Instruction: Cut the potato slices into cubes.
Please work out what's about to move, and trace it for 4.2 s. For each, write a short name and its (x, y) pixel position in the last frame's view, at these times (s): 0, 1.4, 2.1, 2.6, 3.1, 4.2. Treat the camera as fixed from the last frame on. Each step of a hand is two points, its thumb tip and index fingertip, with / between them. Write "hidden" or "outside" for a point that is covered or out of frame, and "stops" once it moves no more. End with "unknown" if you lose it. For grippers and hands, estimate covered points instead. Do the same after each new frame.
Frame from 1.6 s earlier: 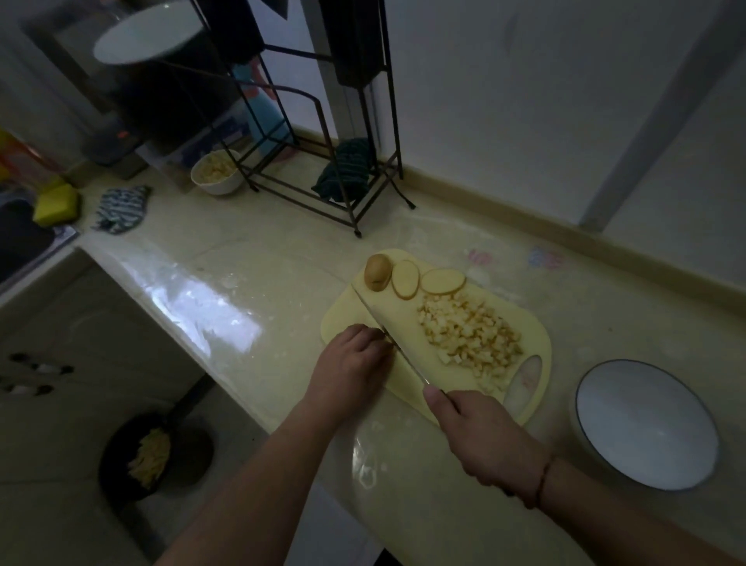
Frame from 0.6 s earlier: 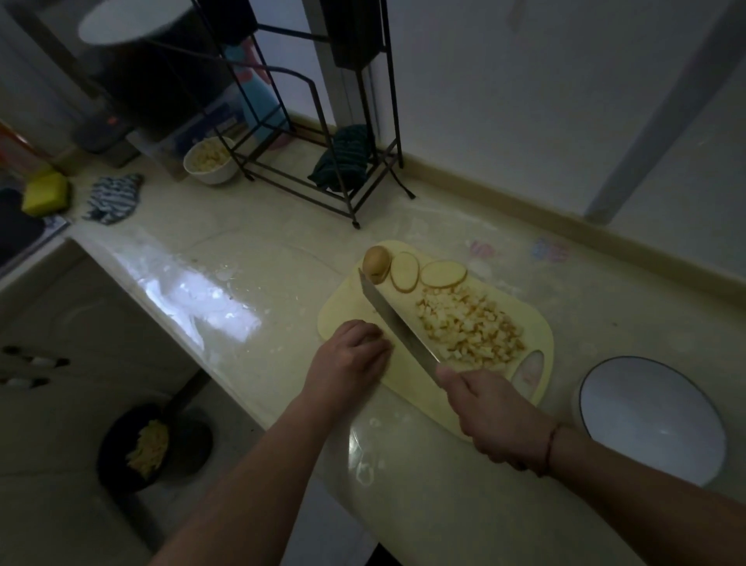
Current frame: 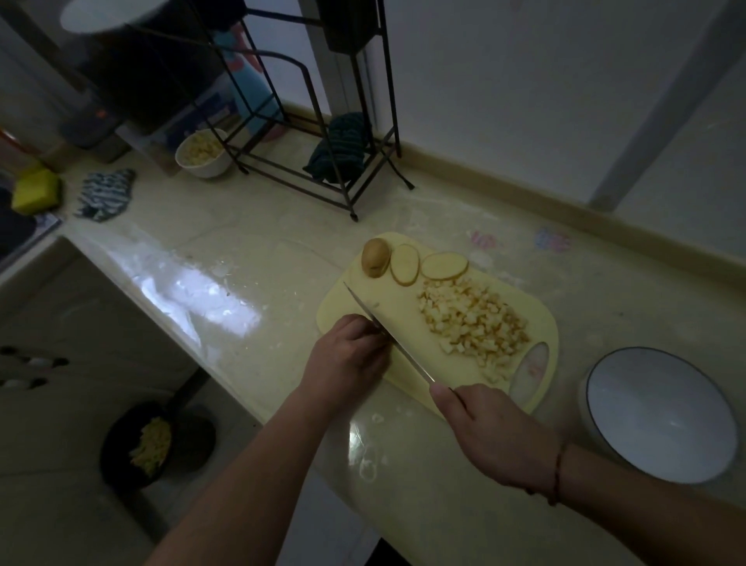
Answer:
steel cleaver knife: (401, 347) (384, 339) stops
left hand: (386, 346)/(387, 338) (381, 350)/(386, 344) (376, 352)/(376, 346) (376, 349)/(378, 345) (371, 353)/(370, 347) (366, 350)/(361, 349)
right hand: (430, 379)/(460, 430) (411, 369)/(439, 417) (414, 368)/(448, 417) (403, 368)/(429, 416) (412, 368)/(442, 418) (412, 368)/(442, 419)

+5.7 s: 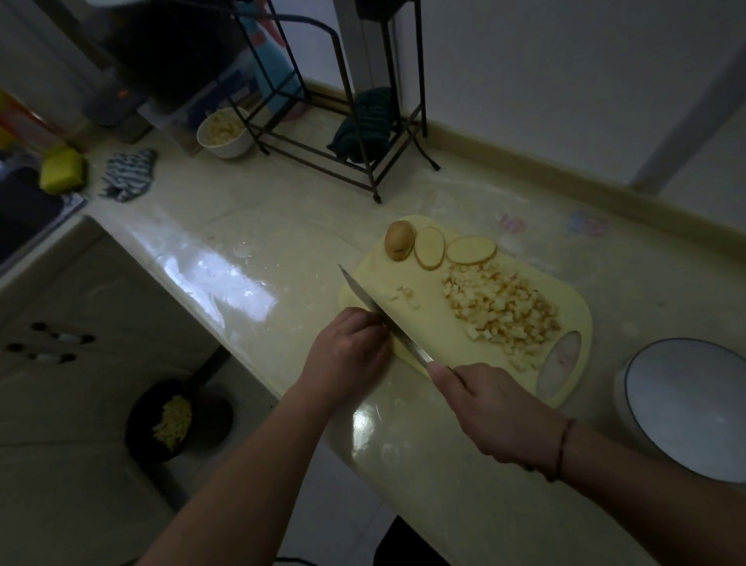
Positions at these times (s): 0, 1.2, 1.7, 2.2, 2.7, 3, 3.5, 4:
steel cleaver knife: (396, 330) (416, 319) (401, 322) (405, 325) (411, 313) (396, 322) (396, 325) (429, 316)
bunch of potato strips: hidden (395, 327) (396, 326) (397, 326) (398, 325) (386, 330) (391, 317) (395, 304)
left hand: (387, 334)/(386, 331) (392, 326)/(390, 323) (390, 326)/(389, 324) (393, 327)/(392, 323) (390, 323)/(388, 322) (382, 334)/(377, 329) (387, 328)/(385, 326) (394, 320)/(390, 298)
right hand: (429, 357)/(464, 407) (450, 345)/(479, 395) (435, 351)/(467, 402) (439, 355)/(473, 405) (443, 340)/(468, 390) (431, 351)/(461, 404) (425, 354)/(456, 403) (462, 344)/(484, 395)

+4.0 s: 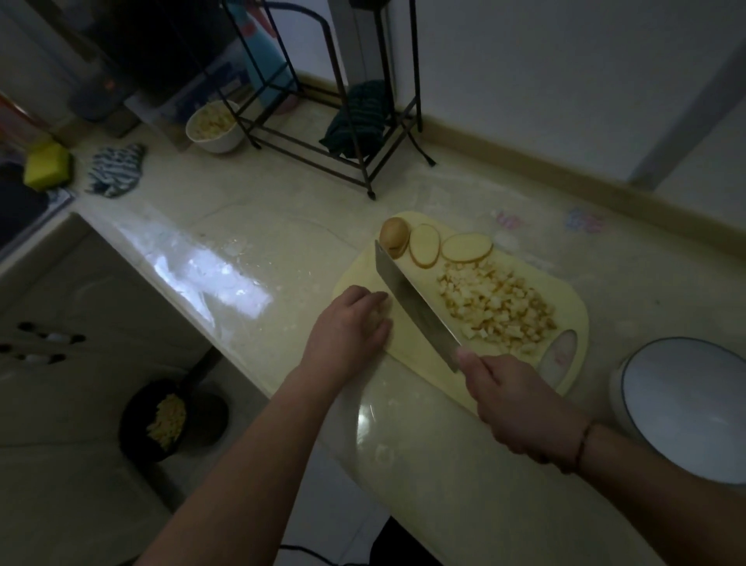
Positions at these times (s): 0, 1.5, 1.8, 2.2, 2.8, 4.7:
steel cleaver knife: (423, 316) (495, 380) (480, 372) (475, 370) (485, 361) (515, 345)
oval potato slice: (466, 247) (466, 247) (466, 247) (466, 247) (466, 247) (449, 210)
left hand: (389, 320)/(384, 297) (480, 329)/(470, 317) (480, 302)/(477, 299) (518, 325)/(507, 322) (482, 317)/(478, 310) (445, 207)/(443, 191)
right hand: (457, 345)/(479, 397) (495, 412)/(516, 415) (491, 406)/(515, 401) (484, 396)/(510, 388) (485, 399)/(515, 391) (521, 407)/(536, 438)

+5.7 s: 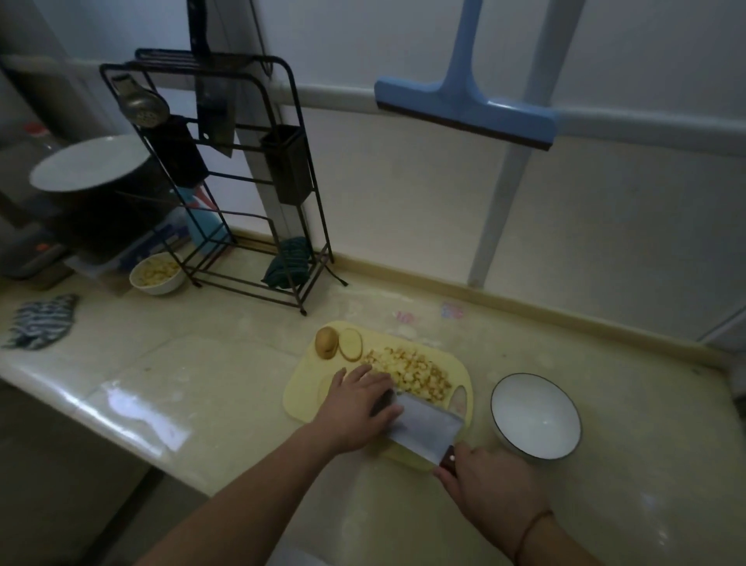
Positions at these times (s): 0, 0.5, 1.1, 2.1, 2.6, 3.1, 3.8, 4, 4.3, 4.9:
steel cleaver knife: (420, 427) (416, 421) (370, 401) (353, 408) (355, 406) (355, 407) (354, 391) (348, 398) (346, 403) (349, 409)
oval potato slice: (326, 389) (329, 396) (332, 406) hidden hidden hidden (350, 418) (349, 418) (346, 419) (348, 412)
left hand: (399, 403)/(394, 381) (382, 377)/(379, 353) (337, 419)/(328, 387) (348, 417)/(342, 412) (349, 419)/(343, 407) (349, 419)/(344, 405) (351, 422)/(345, 410) (350, 421)/(344, 407) (344, 427)/(338, 417) (345, 425)/(341, 410)
right hand: (428, 458)/(449, 447) (436, 463)/(464, 474) (398, 424)/(408, 462) (382, 432)/(406, 457) (383, 428)/(409, 463) (384, 432)/(410, 466) (379, 406)/(397, 445) (374, 418)/(399, 452) (375, 423)/(402, 458) (376, 431)/(398, 469)

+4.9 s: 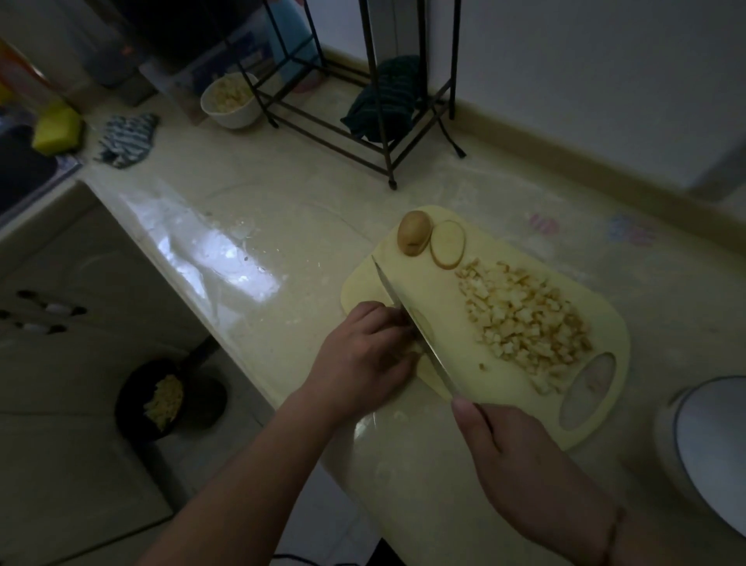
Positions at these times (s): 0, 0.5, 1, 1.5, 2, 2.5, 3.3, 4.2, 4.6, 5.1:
steel cleaver knife: (423, 341) (429, 321) (414, 336) (406, 329) (420, 332) (413, 353) (413, 327) (406, 330) (418, 326) (495, 334)
oval potato slice: (421, 338) (412, 345) (415, 338) (418, 332) (411, 344) (413, 330) (406, 348) (413, 328) (417, 331) (422, 335)
left hand: (413, 351)/(412, 331) (413, 352)/(409, 333) (406, 352)/(403, 337) (407, 352)/(405, 334) (407, 351)/(402, 335) (400, 348)/(399, 339) (400, 348)/(395, 340) (390, 346)/(392, 346) (412, 346)/(408, 343) (409, 334)/(434, 308)
right hand: (458, 393)/(475, 450) (468, 355)/(485, 417) (454, 392)/(482, 444) (436, 378)/(466, 436) (459, 378)/(479, 437) (456, 422)/(475, 472) (452, 367)/(475, 421) (445, 365)/(471, 422) (457, 367)/(485, 420) (540, 386)/(557, 450)

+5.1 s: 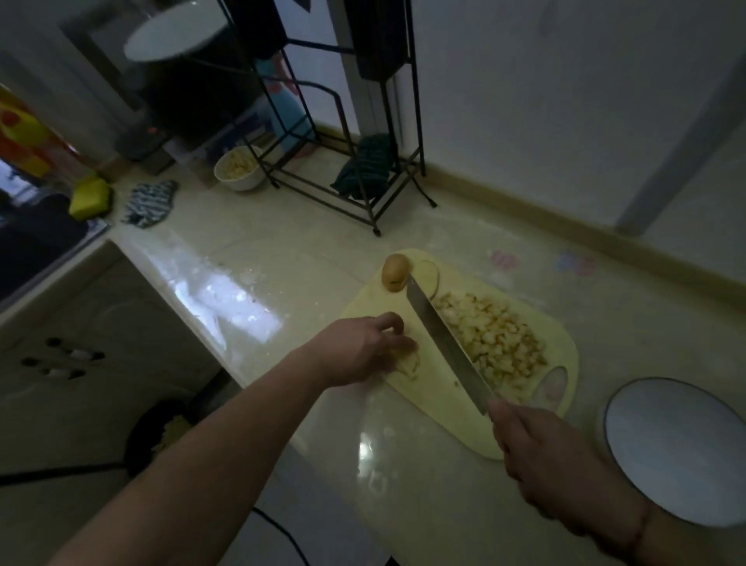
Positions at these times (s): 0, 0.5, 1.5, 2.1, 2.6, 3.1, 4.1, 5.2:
steel cleaver knife: (453, 352) (440, 350) (438, 356) (438, 359) (441, 358) stops
oval potato slice: (404, 359) (398, 352) (395, 355) stops
left hand: (394, 359)/(414, 335) (392, 359)/(391, 329) (391, 362)/(392, 363) (385, 363)/(390, 357) (378, 370)/(391, 369) (360, 373)/(372, 363) (404, 352)/(371, 362) (400, 377)/(382, 334)
right hand: (487, 391)/(506, 443) (471, 395)/(485, 445) (471, 403)/(487, 453) stops

